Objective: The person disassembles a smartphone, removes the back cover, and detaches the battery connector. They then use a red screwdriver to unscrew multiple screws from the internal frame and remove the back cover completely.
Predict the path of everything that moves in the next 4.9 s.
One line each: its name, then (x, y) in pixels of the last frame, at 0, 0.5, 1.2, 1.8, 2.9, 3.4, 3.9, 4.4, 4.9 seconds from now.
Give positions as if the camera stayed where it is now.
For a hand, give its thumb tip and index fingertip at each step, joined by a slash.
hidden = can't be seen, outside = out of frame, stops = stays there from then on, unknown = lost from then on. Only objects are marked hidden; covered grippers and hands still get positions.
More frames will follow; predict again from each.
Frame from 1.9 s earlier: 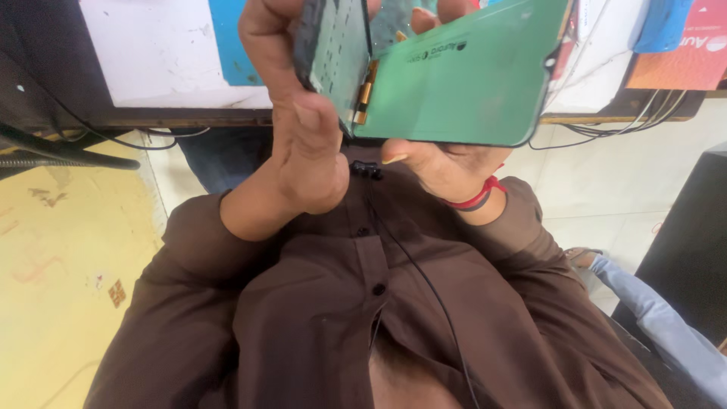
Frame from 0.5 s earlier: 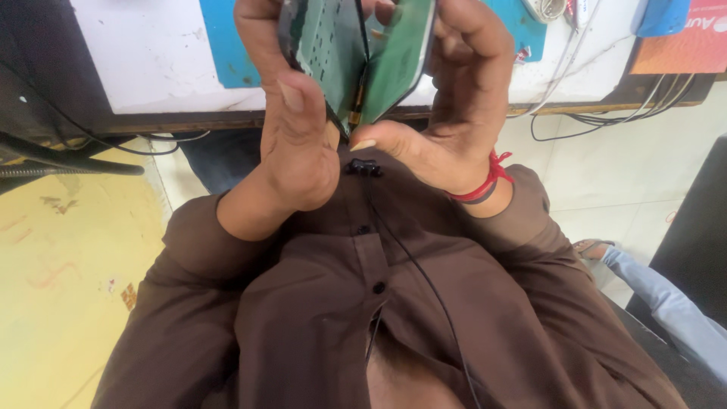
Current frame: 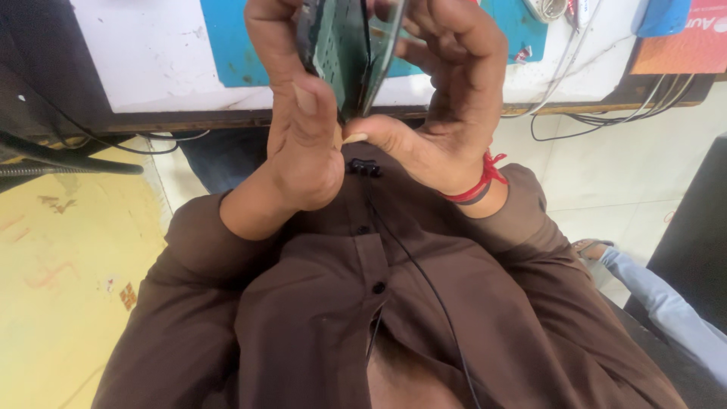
opened Samsung smartphone: (335, 51) (317, 46) (329, 51) (334, 51) (352, 35) (305, 57) (312, 70) stops
replacement display panel with green backing: (384, 51) (334, 46) (329, 51) (334, 51) (352, 35) hidden hidden hidden hidden
left hand: (307, 97)/(311, 7) (290, 64)/outside outside outside (302, 27)/(315, 46) (286, 43)/outside (261, 26)/(337, 10) (266, 31)/(344, 1) (262, 28)/(342, 5)
right hand: (356, 143)/(445, 17) (338, 140)/(366, 73) (429, 106)/(388, 111) (387, 121)/(376, 131) (401, 105)/(381, 99) (357, 143)/(389, 87) (367, 142)/(387, 102) (368, 145)/(391, 112) (372, 142)/(396, 121)

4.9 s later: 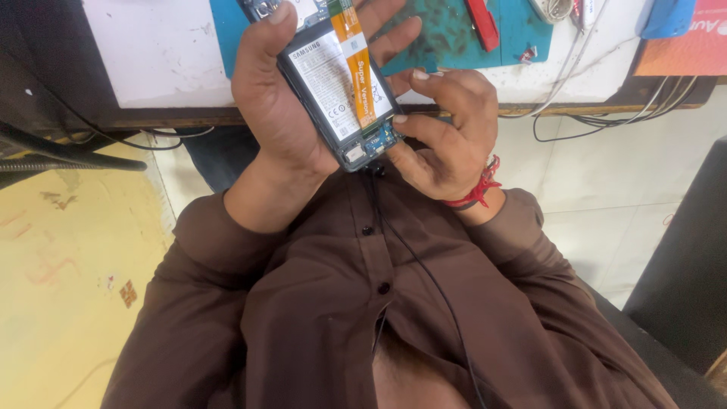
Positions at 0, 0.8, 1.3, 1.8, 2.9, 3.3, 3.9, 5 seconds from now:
opened Samsung smartphone: (324, 66) (317, 64) (314, 64) (319, 64) (313, 61) (315, 62) (333, 60) (362, 80)
left hand: (276, 23)/(355, 1) (308, 59)/(357, 3) (308, 61)/(354, 3) (306, 56)/(357, 4) (297, 37)/(343, 13) (330, 43)/(348, 16) (283, 24)/(369, 12) (395, 102)/(399, 31)
right hand: (380, 140)/(405, 118) (403, 128)/(420, 117) (407, 132)/(386, 109) (409, 134)/(388, 114) (391, 139)/(378, 104) (380, 133)/(369, 110) (391, 144)/(397, 130) (435, 111)/(461, 55)

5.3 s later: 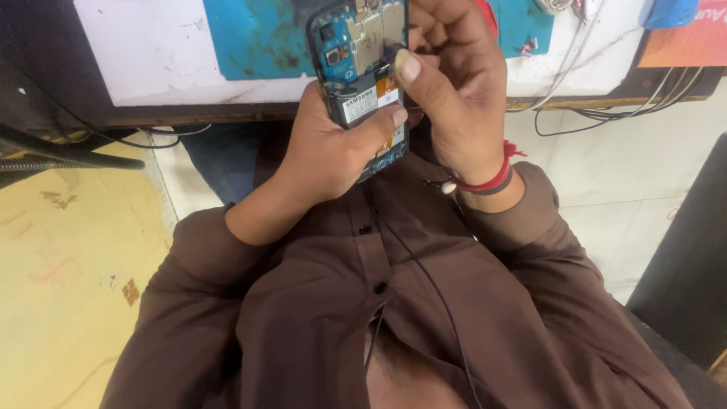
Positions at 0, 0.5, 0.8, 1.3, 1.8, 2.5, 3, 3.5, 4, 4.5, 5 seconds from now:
left hand: (401, 113)/(407, 63) (402, 119)/(415, 80) (403, 119)/(413, 95) (400, 106)/(414, 76) (403, 105)/(415, 74) (404, 104)/(413, 86) (404, 103)/(412, 90) (399, 112)/(400, 104) (406, 111)/(415, 92) (403, 114)/(407, 99) (394, 112)/(393, 96)
right hand: (403, 61)/(409, 10) (390, 60)/(398, 31) (391, 59)/(398, 31) (392, 58)/(398, 33) (395, 59)/(399, 35) (408, 56)/(404, 32) (396, 54)/(402, 31) (385, 59)/(400, 40) (425, 50)/(404, 35) (407, 57)/(403, 30) (395, 58)/(398, 38)

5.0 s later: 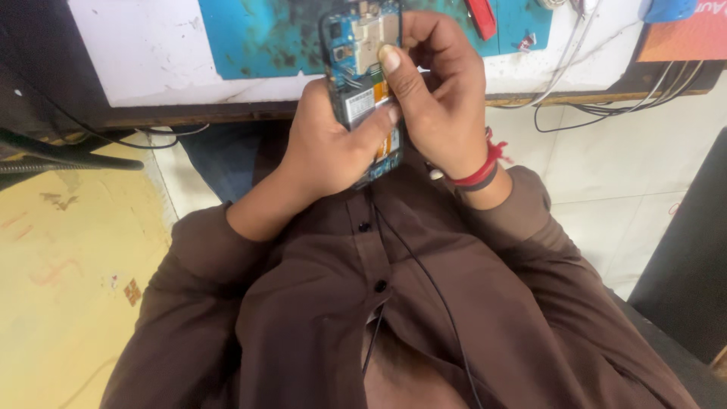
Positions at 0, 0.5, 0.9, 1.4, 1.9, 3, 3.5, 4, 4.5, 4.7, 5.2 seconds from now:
opened Samsung smartphone: (365, 89) (380, 109) (381, 118) (376, 110) (372, 97) (364, 91) (369, 94) (369, 89) (369, 91) (367, 87) (335, 47)
left hand: (392, 112)/(391, 96) (402, 134)/(416, 102) (404, 153)/(416, 120) (408, 157)/(412, 124) (410, 150)/(411, 103) (376, 91)/(375, 70) (387, 91)/(385, 77) (386, 87)/(385, 70) (391, 94)/(384, 72) (385, 98)/(381, 72) (311, 51)/(335, 28)
right hand: (392, 58)/(394, 38) (398, 80)/(420, 12) (402, 95)/outside (391, 91)/outside unknown

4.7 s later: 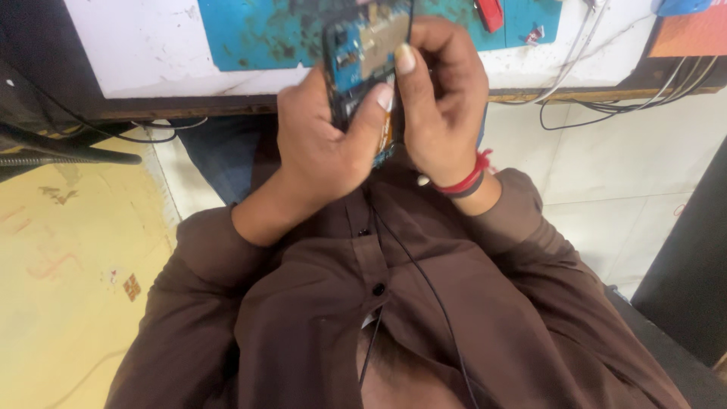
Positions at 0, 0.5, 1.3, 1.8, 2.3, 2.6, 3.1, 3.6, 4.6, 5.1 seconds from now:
opened Samsung smartphone: (366, 82) (333, 39) (336, 81) (341, 84) (339, 81) (344, 48) (347, 30) stops
replacement display panel with green backing: hidden hidden (332, 81) (339, 84) (339, 81) (344, 48) (347, 30) stops
left hand: (384, 94)/(380, 66) (308, 43)/(333, 19) (329, 56)/(330, 47) (344, 58)/(349, 54) (349, 52)/(349, 49) (353, 15)/(356, 19) outside outside stops
right hand: (406, 56)/(402, 45) (374, 124)/(370, 63) (396, 105)/(384, 89) (388, 86)/(381, 85) (386, 80)/(382, 79) (396, 47)/(388, 47) (403, 24)/(391, 24) stops

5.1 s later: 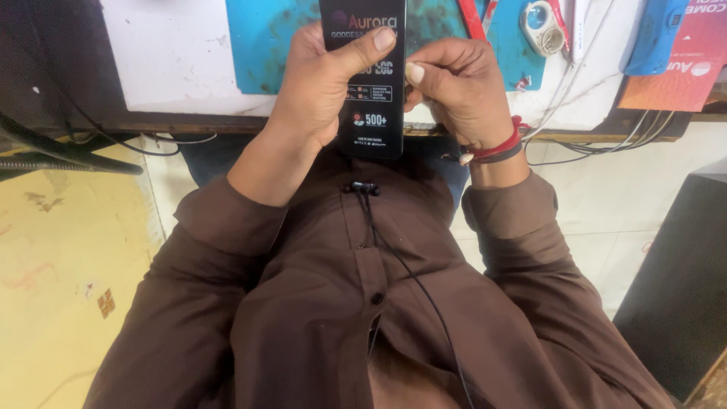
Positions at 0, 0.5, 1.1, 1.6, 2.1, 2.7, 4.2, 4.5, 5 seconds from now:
opened Samsung smartphone: (367, 68) (366, 69) (367, 70) (366, 69) (365, 69) (361, 55) (228, 67) (206, 65) (381, 34)
replacement display panel with green backing: (367, 68) (366, 69) (367, 70) (366, 69) (365, 69) (361, 55) (228, 67) (206, 65) hidden
red-orange Aurora display card: (680, 61) (680, 61) (680, 61) (680, 61) (680, 61) (680, 61) (667, 51) (375, 46) (357, 59)
left hand: (383, 36)/(388, 40) (384, 35)/(388, 39) (383, 38)/(387, 42) (383, 39)/(389, 40) (382, 39)/(387, 42) (365, 15)/(369, 19) (171, 42)/(179, 21) (155, 45)/(172, 23) (288, 62)/outside
right hand: (416, 68)/(406, 65) (415, 69)/(406, 66) (413, 72)/(406, 68) (413, 72)/(406, 69) (412, 73)/(406, 67) (414, 66)/(398, 64) (643, 86)/(665, 68) (376, 114)/(382, 66) (434, 77)/(434, 44)

